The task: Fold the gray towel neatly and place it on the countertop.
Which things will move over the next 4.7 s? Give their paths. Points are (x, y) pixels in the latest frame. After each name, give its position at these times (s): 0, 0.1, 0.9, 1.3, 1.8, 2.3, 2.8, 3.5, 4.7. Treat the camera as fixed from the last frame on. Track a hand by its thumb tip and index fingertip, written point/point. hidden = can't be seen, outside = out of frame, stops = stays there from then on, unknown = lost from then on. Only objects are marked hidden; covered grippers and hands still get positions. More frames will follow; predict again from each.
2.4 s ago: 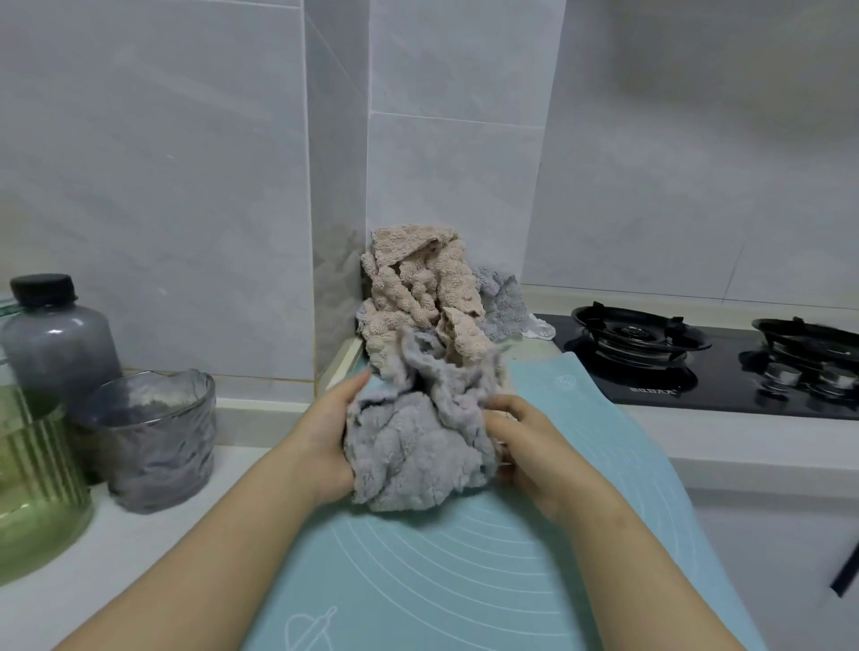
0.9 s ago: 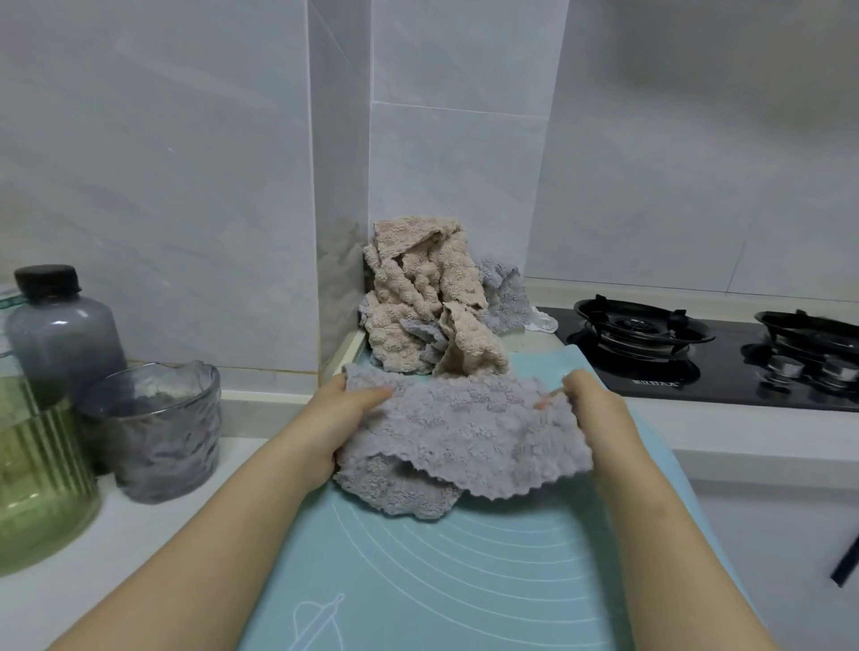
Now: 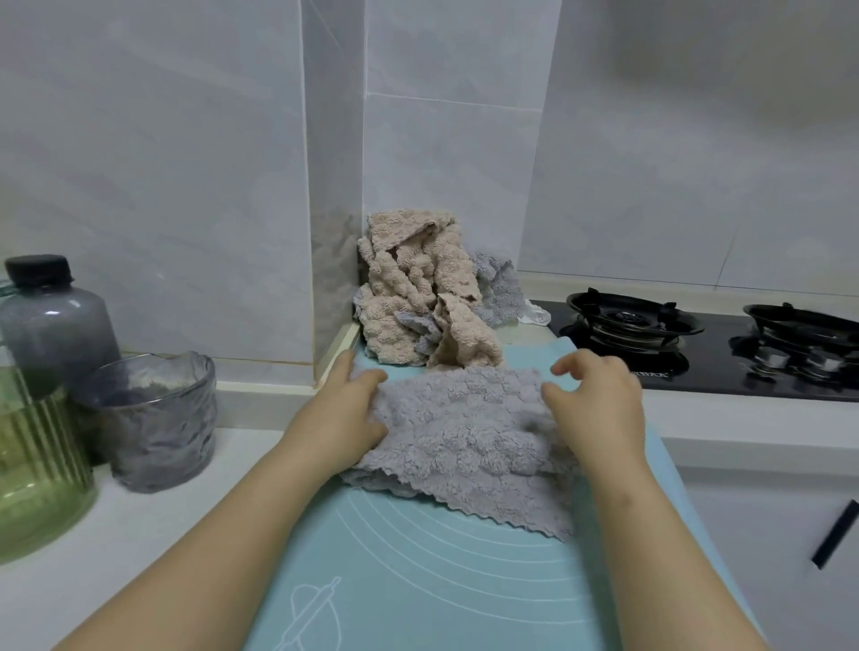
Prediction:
gray textured towel: (463, 443) (457, 444) (457, 428) (449, 448) (441, 484) (459, 531) (464, 513) (468, 534) (469, 511)
left hand: (386, 421)/(387, 366) (384, 394)/(389, 366) (363, 459)/(377, 442) (382, 478)/(394, 448) (370, 570)/(370, 521) (385, 429)/(391, 425) (406, 423)/(403, 398) (416, 441)/(410, 435) (328, 532)/(368, 526)
right hand: (554, 384)/(548, 368) (506, 397)/(512, 401) (505, 460)/(501, 475) (543, 428)/(544, 453) (519, 536)/(528, 503) (563, 436)/(555, 435) (582, 433)/(550, 406) (545, 479)/(553, 489) (565, 615)/(561, 636)

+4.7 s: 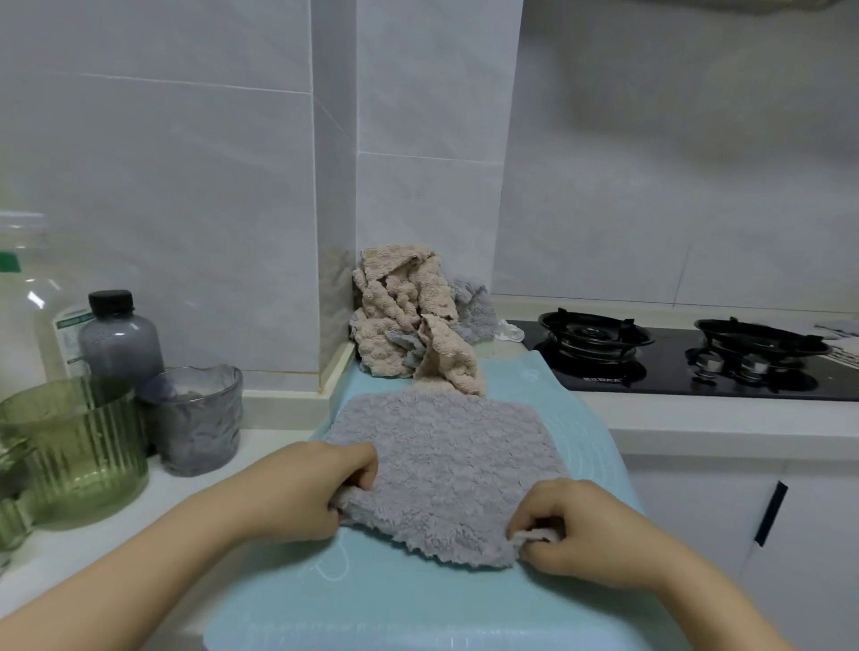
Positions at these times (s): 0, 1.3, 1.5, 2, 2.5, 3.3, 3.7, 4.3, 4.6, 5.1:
gray textured towel: (443, 472) (447, 450) (448, 453) (453, 455) (463, 452) (463, 447) (459, 452) (458, 447) stops
left hand: (337, 495)/(368, 486) (356, 385)/(359, 383) (353, 397)/(363, 384) (352, 454)/(359, 429) (386, 402)/(390, 395) (374, 389)/(380, 386) (382, 400)/(390, 394) (383, 377)/(387, 379) (388, 373)/(393, 374) (385, 389)/(385, 376)
right hand: (514, 545)/(507, 551) (523, 402)/(517, 401) (520, 405)/(516, 402) (518, 416)/(527, 422) (538, 404)/(540, 403) (564, 394)/(551, 393) (537, 419)/(541, 410) (540, 425)/(546, 394) (543, 433)/(552, 432) (534, 395)/(548, 399)

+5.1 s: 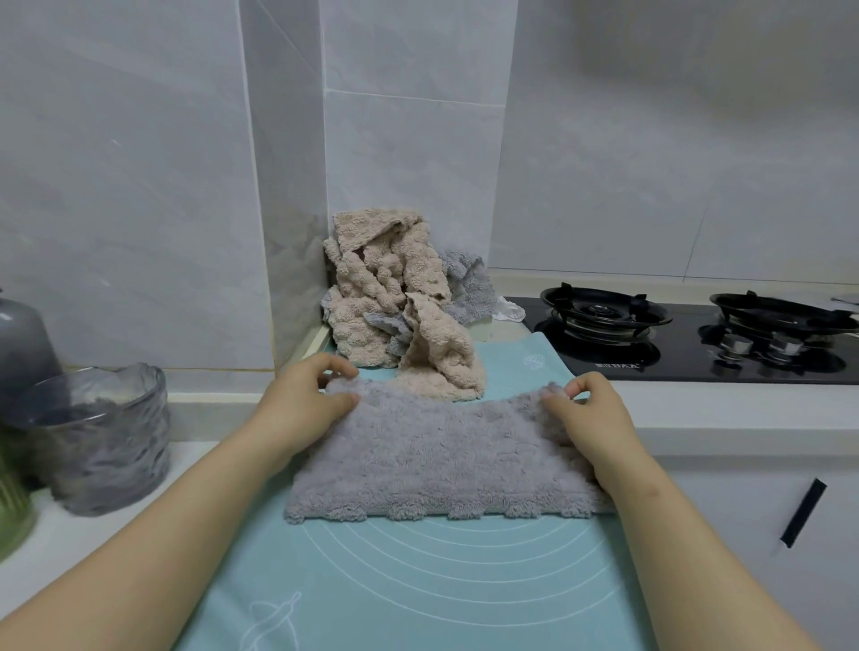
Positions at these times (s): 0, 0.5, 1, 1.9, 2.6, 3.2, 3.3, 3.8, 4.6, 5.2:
gray textured towel: (451, 456) (455, 431) (451, 419) (456, 464) (467, 468) (414, 474) (414, 472) (402, 464) (380, 464) (391, 472)
left hand: (360, 387)/(360, 372) (341, 348)/(344, 344) (324, 326)/(324, 319) (364, 426)/(368, 395) (426, 486)/(448, 449) (381, 355)/(391, 373) (408, 394)/(401, 369) (365, 438)/(392, 395) (343, 468)/(344, 437) (393, 448)/(382, 406)
right hand: (545, 391)/(564, 398) (581, 358)/(591, 354) (593, 335)/(595, 333) (570, 429)/(561, 396) (558, 425)/(552, 396) (481, 374)/(450, 344) (482, 376)/(451, 361) (456, 407)/(446, 388) (410, 461)/(401, 426) (401, 455)/(404, 408)

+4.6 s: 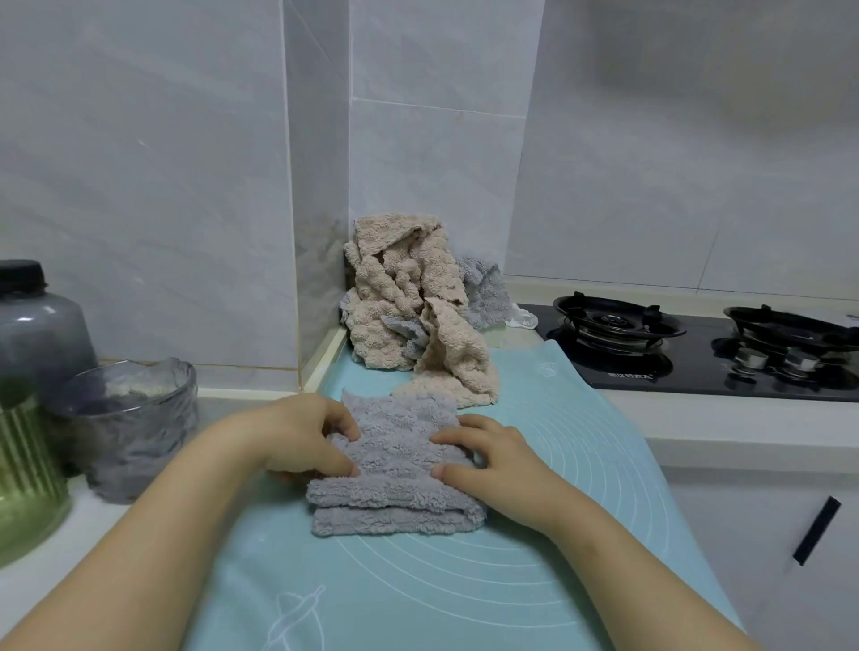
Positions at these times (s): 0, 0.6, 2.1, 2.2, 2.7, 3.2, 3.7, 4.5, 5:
gray textured towel: (399, 464) (408, 473) (411, 424) (414, 422) (418, 433) (414, 438) (419, 436) (524, 394) outside
left hand: (364, 467)/(364, 436) (411, 450)/(399, 408) (399, 403)/(362, 357) (394, 397)/(352, 348) (398, 438)/(400, 378) (394, 448)/(399, 389) (402, 457)/(399, 385) (522, 409)/(493, 342) outside
right hand: (429, 462)/(420, 428) (419, 456)/(422, 411) (442, 416)/(478, 331) (445, 413)/(484, 337) (447, 428)/(472, 363) (454, 422)/(437, 405) (441, 449)/(442, 397) (549, 423)/(553, 363) outside

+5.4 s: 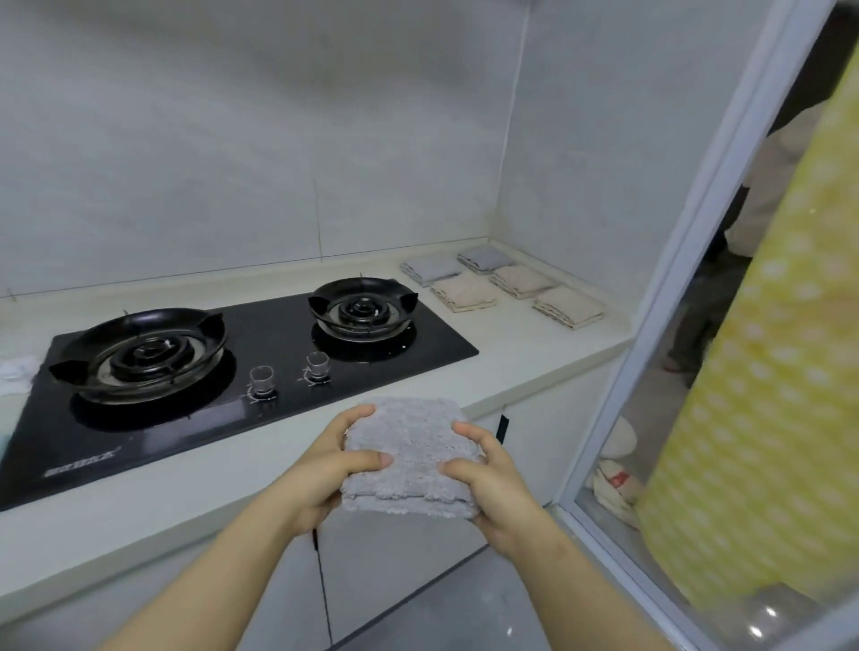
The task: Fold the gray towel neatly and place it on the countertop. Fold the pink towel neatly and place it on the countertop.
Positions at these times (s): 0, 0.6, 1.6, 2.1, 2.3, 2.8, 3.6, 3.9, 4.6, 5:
gray textured towel: (409, 456) (508, 336) (513, 313) (514, 320) (514, 318) (511, 320) (511, 320) hidden hidden hidden
left hand: (391, 459)/(382, 405) (494, 336)/(484, 315) (510, 317)/(486, 303) (511, 314)/(484, 309) (524, 303)/(484, 310) (504, 321)/(484, 314) (399, 393)/(381, 388) (291, 572)/(261, 562) outside outside
right hand: (437, 467)/(444, 423) (525, 342)/(524, 323) (517, 320)/(501, 300) (518, 309)/(495, 313) (514, 315)/(496, 319) (521, 310)/(493, 311) (433, 376)/(416, 380) (348, 520)/(318, 531) outside outside

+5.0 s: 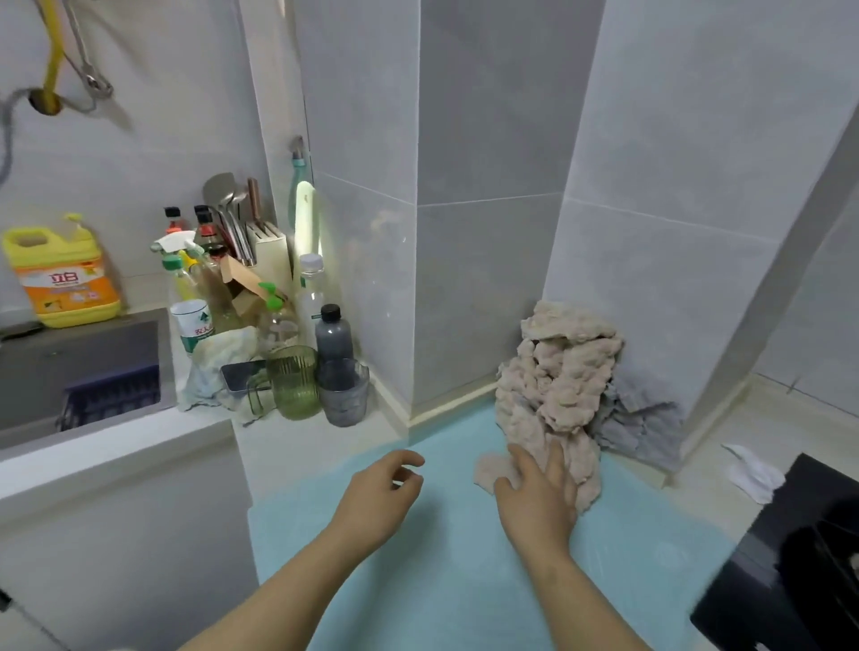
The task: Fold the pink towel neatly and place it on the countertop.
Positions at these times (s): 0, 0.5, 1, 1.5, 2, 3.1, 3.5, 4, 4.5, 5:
pink textured towel: (548, 460) (531, 469) (491, 477) (487, 497) (462, 506) (495, 523) (486, 510) (457, 516) (456, 517) (472, 526)
left hand: (416, 470)/(428, 460) (463, 447)/(479, 438) (447, 453)/(463, 435) (446, 479)/(468, 476) (438, 439)/(442, 439) (440, 458)/(457, 441) (433, 444)/(434, 439) (437, 469)/(417, 487) (438, 480)/(440, 483) (436, 470)/(450, 455)
right hand: (507, 477)/(511, 436) (499, 458)/(492, 461) (485, 476)/(471, 493) (466, 509)/(485, 488) (430, 491)/(485, 470) (480, 524)/(464, 487) (475, 519)/(480, 494) (444, 514)/(488, 476) (449, 505)/(434, 497) (479, 544)/(503, 515)

